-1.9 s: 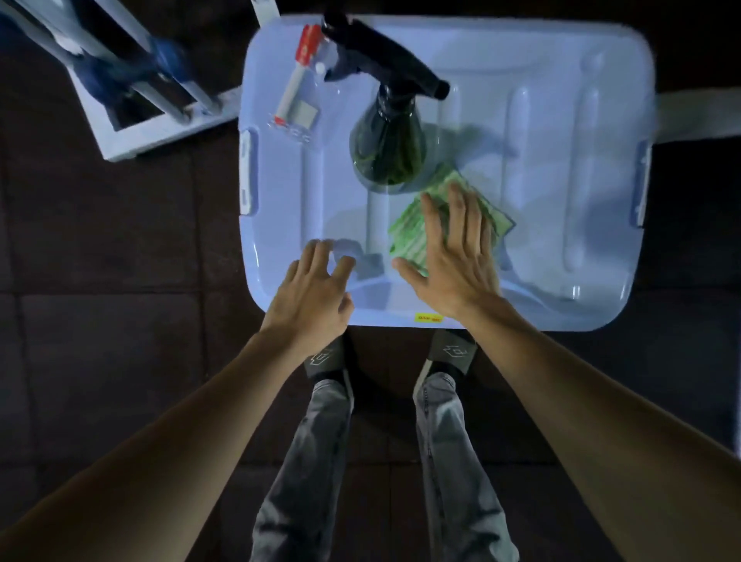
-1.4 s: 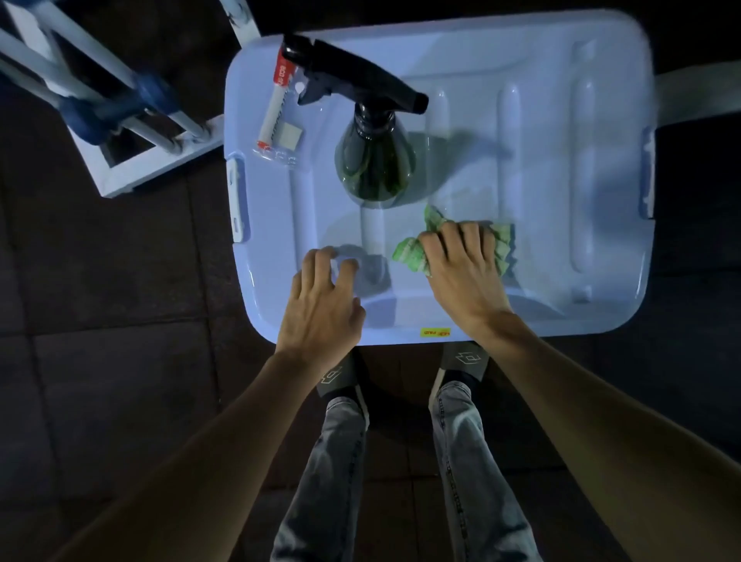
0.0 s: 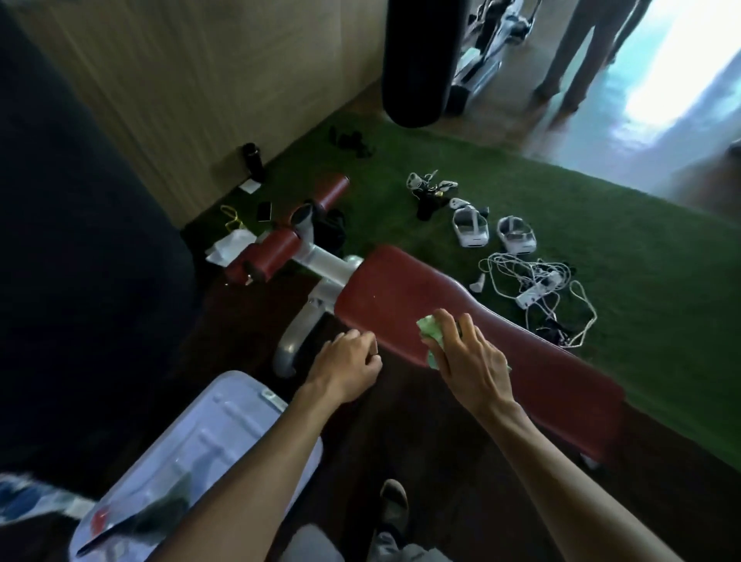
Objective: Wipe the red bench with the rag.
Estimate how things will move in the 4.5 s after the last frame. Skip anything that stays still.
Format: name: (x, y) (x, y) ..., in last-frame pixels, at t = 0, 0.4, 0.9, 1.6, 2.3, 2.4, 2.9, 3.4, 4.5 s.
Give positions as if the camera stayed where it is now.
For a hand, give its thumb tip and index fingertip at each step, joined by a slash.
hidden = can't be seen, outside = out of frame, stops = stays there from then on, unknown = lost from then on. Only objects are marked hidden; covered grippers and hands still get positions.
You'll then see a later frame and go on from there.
green striped rag: (433, 337) (449, 276) (425, 255) (411, 292) (417, 293) (420, 293) (416, 291) (382, 278) (398, 311)
left hand: (377, 354)/(371, 355) (421, 297)/(418, 300) (424, 256)/(426, 255) (409, 289)/(394, 277) (412, 289)/(407, 289) (423, 303)/(417, 300) (395, 297)/(398, 292) (351, 290)/(340, 288) (350, 288)/(343, 287)
right hand: (425, 337)/(438, 318) (443, 274)/(452, 265) (416, 264)/(429, 239) (418, 289)/(418, 289) (424, 299)/(427, 297) (427, 300)/(429, 295) (421, 295)/(426, 279) (370, 281)/(376, 263) (387, 316)/(396, 295)

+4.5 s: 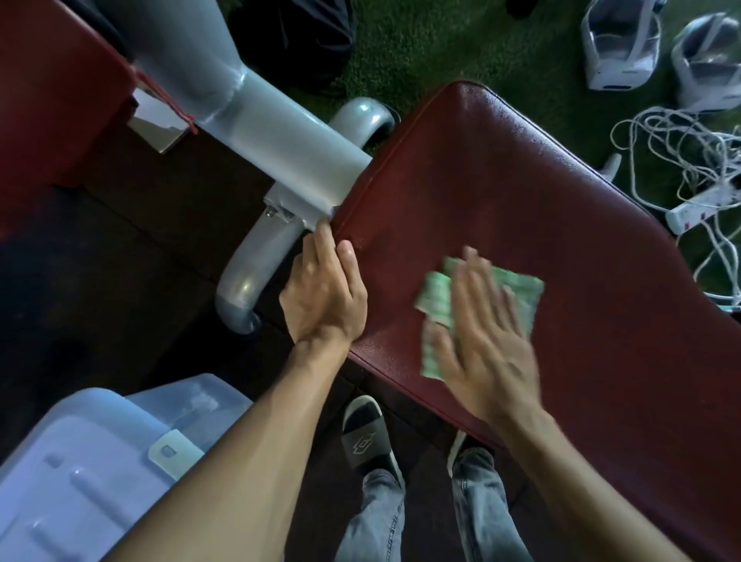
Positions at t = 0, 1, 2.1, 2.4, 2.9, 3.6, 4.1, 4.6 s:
green striped rag: (477, 313) (549, 332) outside (699, 392) (707, 450) outside outside outside
left hand: (342, 240)/(324, 221) (410, 229)/(402, 168) (630, 360)/(648, 303) (629, 356)/(647, 301) (632, 355)/(652, 300) outside outside outside
right hand: (442, 321)/(474, 261) (513, 335)/(547, 284) (721, 456)/outside (661, 383)/(706, 343) (670, 441)/(709, 400) outside outside outside

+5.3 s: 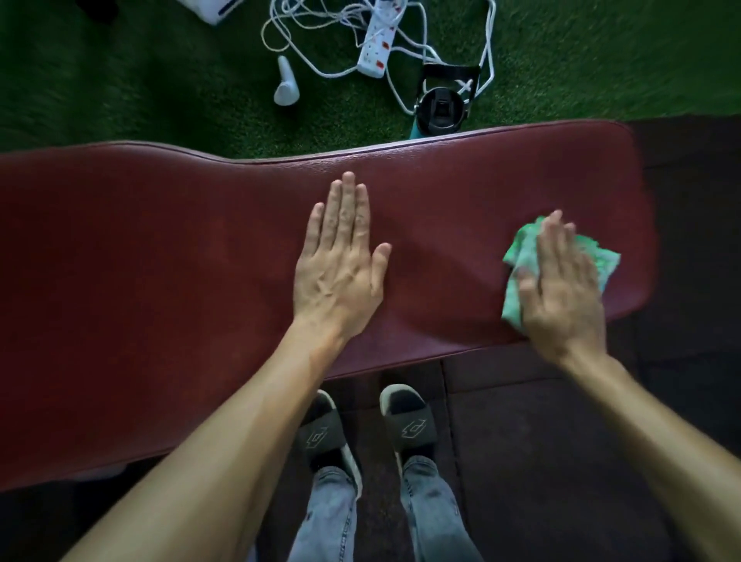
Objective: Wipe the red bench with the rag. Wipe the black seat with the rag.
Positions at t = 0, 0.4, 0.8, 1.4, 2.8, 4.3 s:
green striped rag: (557, 269) (420, 316) (330, 273) (360, 328) hidden outside
left hand: (381, 244)/(354, 188) (253, 278)/(217, 223) (225, 286)/(180, 233) (227, 286)/(185, 236) unknown
right hand: (526, 267)/(552, 222) (388, 333)/(386, 274) (304, 290)/(299, 230) (328, 347)/(323, 297) unknown

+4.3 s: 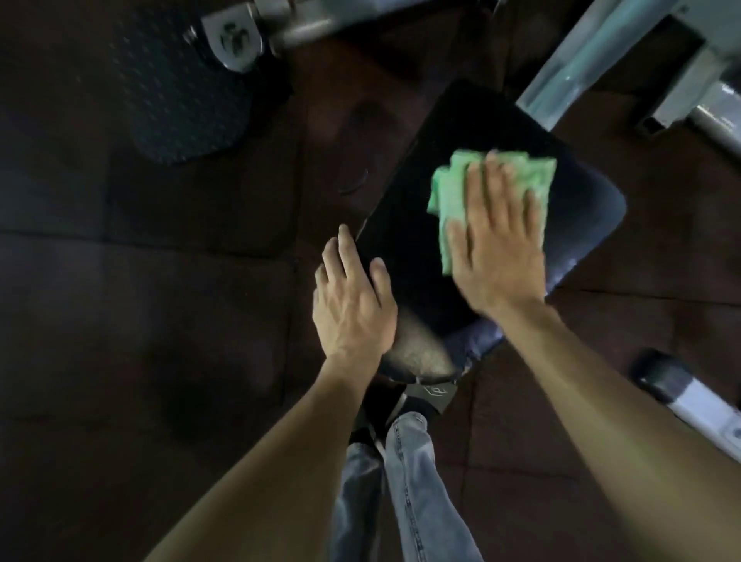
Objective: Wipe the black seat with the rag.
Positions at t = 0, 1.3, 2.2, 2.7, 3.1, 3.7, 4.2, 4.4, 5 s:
green striped rag: (490, 206) (401, 273) (419, 233) (472, 252) (552, 169) (445, 184) (504, 248) (541, 180) (513, 141)
left hand: (375, 259)/(339, 228) (332, 278)/(293, 254) (445, 221)/(397, 189) (403, 237)/(366, 198) (401, 243)/(354, 214) stops
right hand: (456, 219)/(480, 167) (395, 294)/(365, 253) (510, 180)/(488, 143) (461, 229)/(465, 175) (516, 154)/(539, 101) (412, 213)/(399, 162) (473, 289)/(454, 239) (496, 185)/(500, 129) (467, 140)/(480, 83)

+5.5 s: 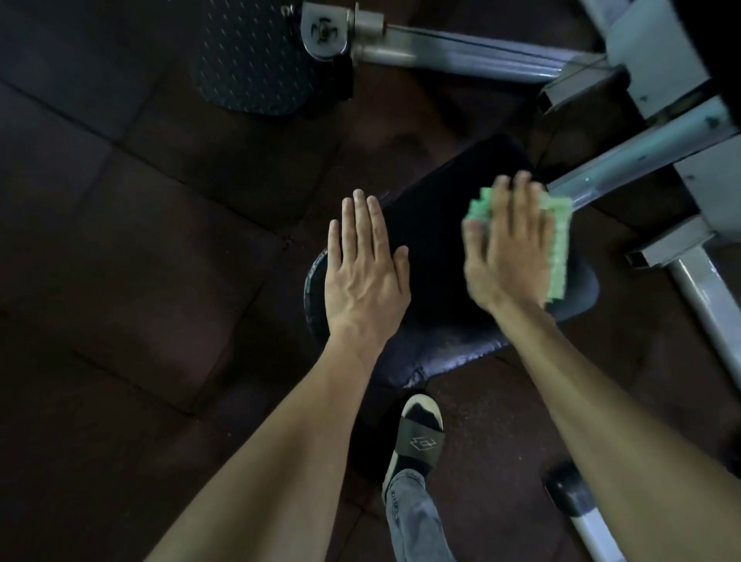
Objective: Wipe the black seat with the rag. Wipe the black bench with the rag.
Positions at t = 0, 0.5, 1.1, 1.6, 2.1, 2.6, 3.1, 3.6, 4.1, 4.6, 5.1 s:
green striped rag: (520, 241) (467, 299) hidden hidden hidden hidden outside outside outside outside outside
left hand: (399, 247)/(365, 205) (367, 310)/(357, 255) unknown
right hand: (476, 220)/(511, 181) (454, 297)/(437, 258) unknown

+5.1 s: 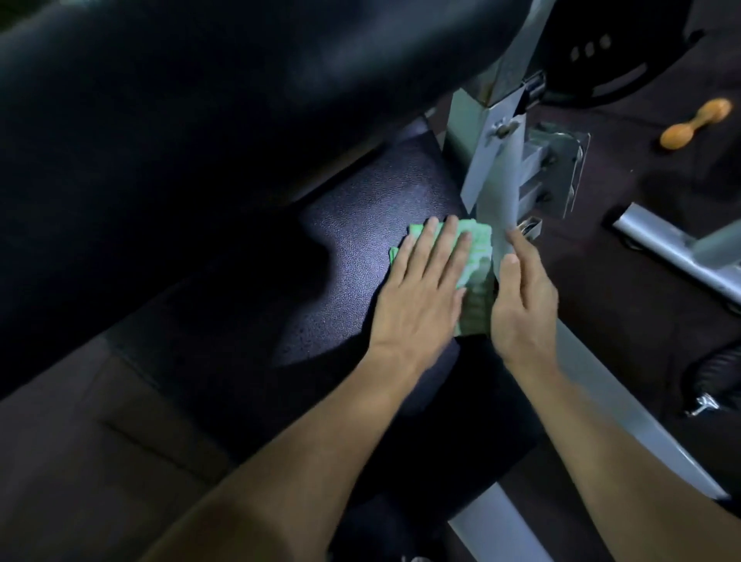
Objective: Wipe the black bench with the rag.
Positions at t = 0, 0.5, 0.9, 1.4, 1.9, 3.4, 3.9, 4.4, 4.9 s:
green striped rag: (449, 273) (424, 230) (481, 392) (410, 400) (313, 337) (166, 351) (287, 398) (348, 409) (397, 400)
left hand: (462, 286)/(463, 231) (354, 240)/(325, 185) (356, 240)/(326, 189) (348, 245)/(328, 190) (290, 322)/(271, 267) (207, 335)/(192, 289) (342, 416)/(339, 365) (392, 439)/(396, 390) (436, 449)/(447, 402)
right hand: (512, 258)/(511, 230) (400, 195)/(445, 158) (486, 359)/(535, 357) (403, 367)/(446, 340) (334, 306)/(350, 254) (393, 299)/(421, 247) (345, 336)/(341, 284) (371, 325)/(358, 281) (439, 310)/(434, 270)

